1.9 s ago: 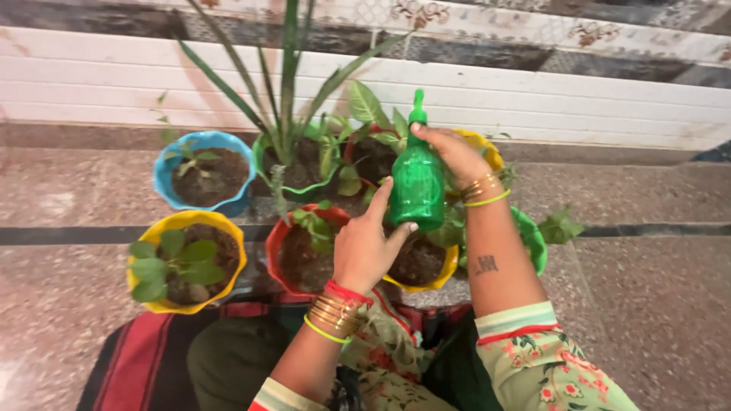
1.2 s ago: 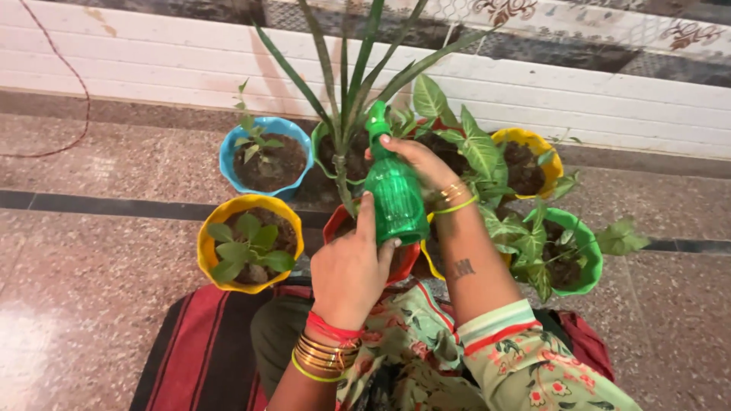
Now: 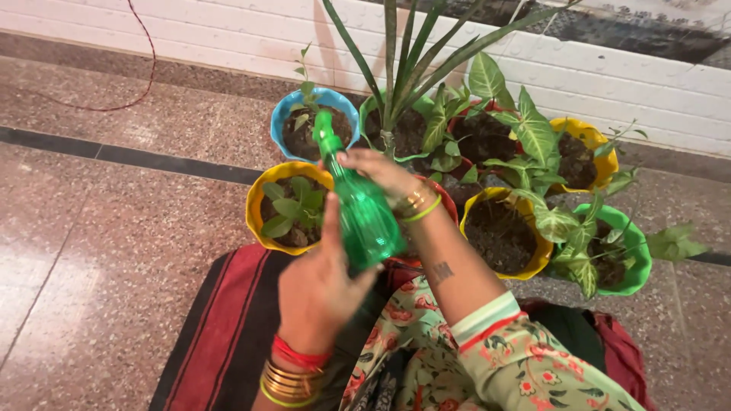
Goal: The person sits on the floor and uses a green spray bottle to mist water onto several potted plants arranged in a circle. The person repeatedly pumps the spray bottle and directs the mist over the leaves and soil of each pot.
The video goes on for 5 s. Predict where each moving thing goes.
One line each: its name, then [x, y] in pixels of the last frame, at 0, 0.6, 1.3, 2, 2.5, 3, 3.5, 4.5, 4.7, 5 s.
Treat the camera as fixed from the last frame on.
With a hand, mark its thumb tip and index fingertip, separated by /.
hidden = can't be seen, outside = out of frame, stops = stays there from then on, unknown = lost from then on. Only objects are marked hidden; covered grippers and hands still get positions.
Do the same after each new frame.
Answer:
green spray bottle: [361, 209] [423, 265] [461, 301] [492, 320] [636, 325] [632, 317] [665, 210] [497, 171] [481, 169] [438, 158]
left hand: [376, 265]/[327, 192] [425, 344]/[432, 267] [455, 366]/[475, 288] [460, 351]/[503, 305] [581, 350]/[642, 299] [597, 341]/[642, 294] [647, 241]/[651, 195] [484, 207]/[475, 166] [466, 211]/[460, 164] [421, 206]/[415, 166]
right hand: [340, 159]/[326, 169] [409, 220]/[386, 200] [458, 249]/[436, 249] [515, 281]/[502, 267] [668, 292]/[649, 276] [661, 287]/[640, 281] [689, 163]/[649, 170] [506, 126]/[495, 132] [493, 119]/[479, 129] [440, 110]/[424, 126]

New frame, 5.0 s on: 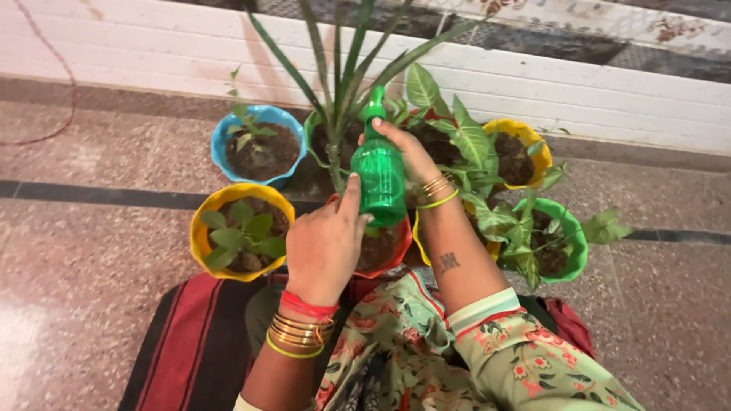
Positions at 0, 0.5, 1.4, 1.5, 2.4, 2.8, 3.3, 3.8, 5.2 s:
green spray bottle: [378, 169] [304, 170] [341, 269] [342, 275] [426, 299] [400, 315] [424, 311] [440, 320] [609, 281]
left hand: [364, 219]/[353, 180] [300, 233]/[277, 191] [373, 324]/[355, 267] [374, 333]/[355, 272] [430, 363]/[436, 290] [385, 367]/[395, 296] [399, 348]/[408, 298] [401, 345]/[420, 298] [592, 337]/[595, 256]
right hand: [377, 121]/[364, 137] [296, 117]/[285, 132] [305, 230]/[290, 242] [307, 235]/[297, 250] [416, 250]/[392, 249] [406, 263]/[383, 265] [452, 279]/[429, 271] [471, 296]/[474, 272] [645, 244]/[612, 231]

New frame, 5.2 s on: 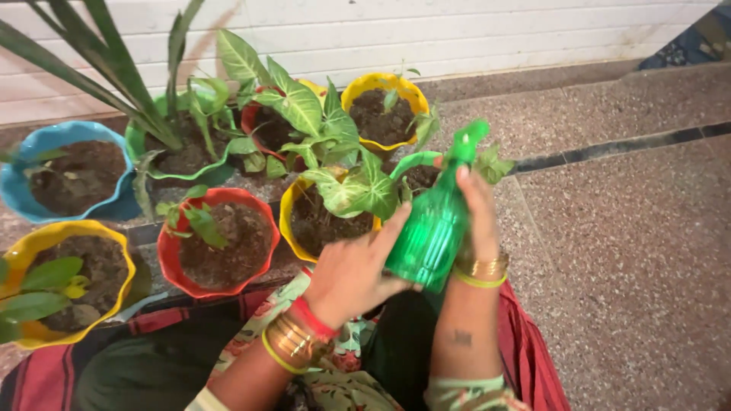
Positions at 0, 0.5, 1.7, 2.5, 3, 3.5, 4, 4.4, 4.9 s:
green spray bottle: [434, 223] [390, 157] [142, 185] [0, 230] [81, 288] [111, 310] [205, 295] [203, 316] [267, 293]
left hand: [417, 289]/[403, 201] [380, 213]/[364, 143] [141, 239]/[65, 184] [9, 297]/outside [94, 347]/[12, 306] [119, 388]/[61, 333] [180, 364]/[166, 288] [171, 373]/[161, 302] [205, 321]/[218, 281]
right hand: [463, 173]/[442, 167] [405, 105]/[393, 116] [135, 125]/[146, 145] outside/[3, 181] [58, 236]/[60, 254] [94, 246]/[89, 243] [225, 235]/[222, 243] [226, 259]/[226, 263] [306, 262]/[299, 255]

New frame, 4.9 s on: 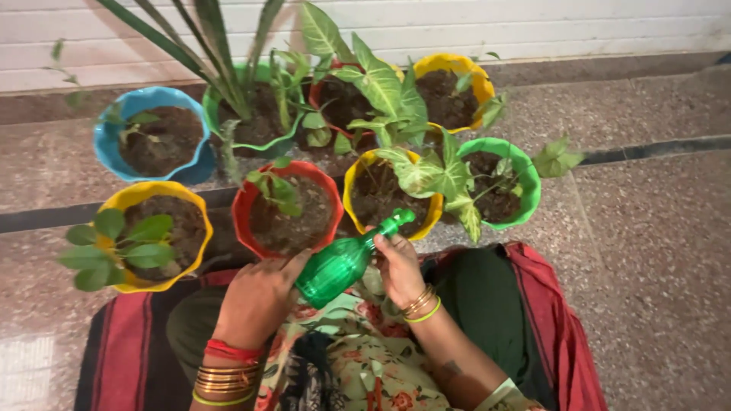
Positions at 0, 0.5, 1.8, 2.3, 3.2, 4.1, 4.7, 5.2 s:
green spray bottle: [345, 263] [396, 275] [329, 199] [337, 183] [208, 173] [183, 184] [343, 249] [360, 274]
left hand: [293, 282]/[307, 246] [357, 313]/[367, 263] [308, 264]/[333, 214] [315, 241]/[336, 202] [224, 220]/[217, 204] [231, 222]/[228, 218] [296, 285]/[295, 245] [309, 310]/[319, 257]
right hand: [378, 237]/[370, 230] [430, 256]/[435, 219] [337, 155]/[355, 134] [353, 136]/[347, 135] [184, 117]/[201, 116] [159, 150]/[166, 99] [383, 212]/[370, 208] [396, 251]/[406, 208]

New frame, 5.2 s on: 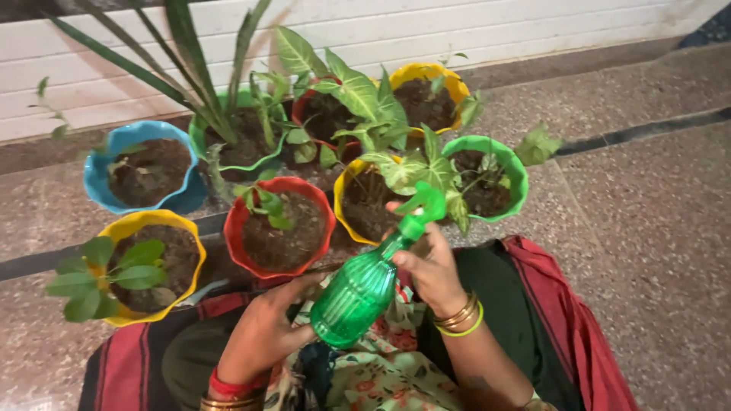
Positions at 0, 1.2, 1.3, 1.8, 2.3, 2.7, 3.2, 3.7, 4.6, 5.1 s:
green spray bottle: [365, 283] [492, 143] [491, 147] [394, 223] [321, 183] [318, 269] [348, 266] [301, 305] [235, 162] [129, 195]
left hand: [318, 325]/[323, 272] [490, 187]/[467, 130] [486, 194]/[465, 137] [366, 282]/[356, 221] [312, 242]/[285, 183] [295, 320]/[286, 262] [318, 309]/[318, 246] [288, 365]/[269, 284] [238, 206]/[182, 155] [164, 259]/[74, 216]
right hand: [398, 255]/[403, 213] [501, 91]/[478, 102] [503, 98]/[484, 105] [405, 175]/[399, 134] [327, 136]/[321, 146] [331, 224]/[327, 200] [374, 225]/[361, 227] [308, 252]/[297, 260] [218, 112]/[223, 133] [83, 138]/[93, 148]

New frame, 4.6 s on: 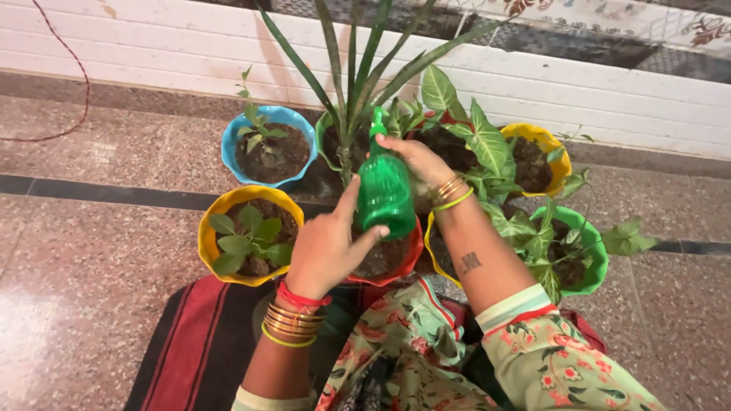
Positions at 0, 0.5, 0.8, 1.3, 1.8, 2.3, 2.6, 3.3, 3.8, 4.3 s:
green spray bottle: [384, 186] [297, 189] [296, 210] [328, 250] [375, 294] [438, 297] [423, 309] [454, 324] [572, 326] [563, 316]
left hand: [387, 230]/[353, 170] [308, 253]/[263, 198] [302, 257]/[261, 206] [348, 300]/[298, 252] [392, 363]/[362, 308] [441, 357]/[422, 290] [422, 371]/[411, 303] [412, 353]/[438, 302] [521, 350]/[551, 296] [529, 354]/[548, 293]
right hand: [379, 136]/[371, 153] [279, 131]/[277, 138] [283, 161]/[284, 173] [298, 200]/[285, 219] [361, 237]/[326, 229] [434, 246]/[410, 252] [423, 263]/[403, 265] [481, 299]/[485, 268] [612, 296]/[603, 279] [590, 281]/[573, 281]

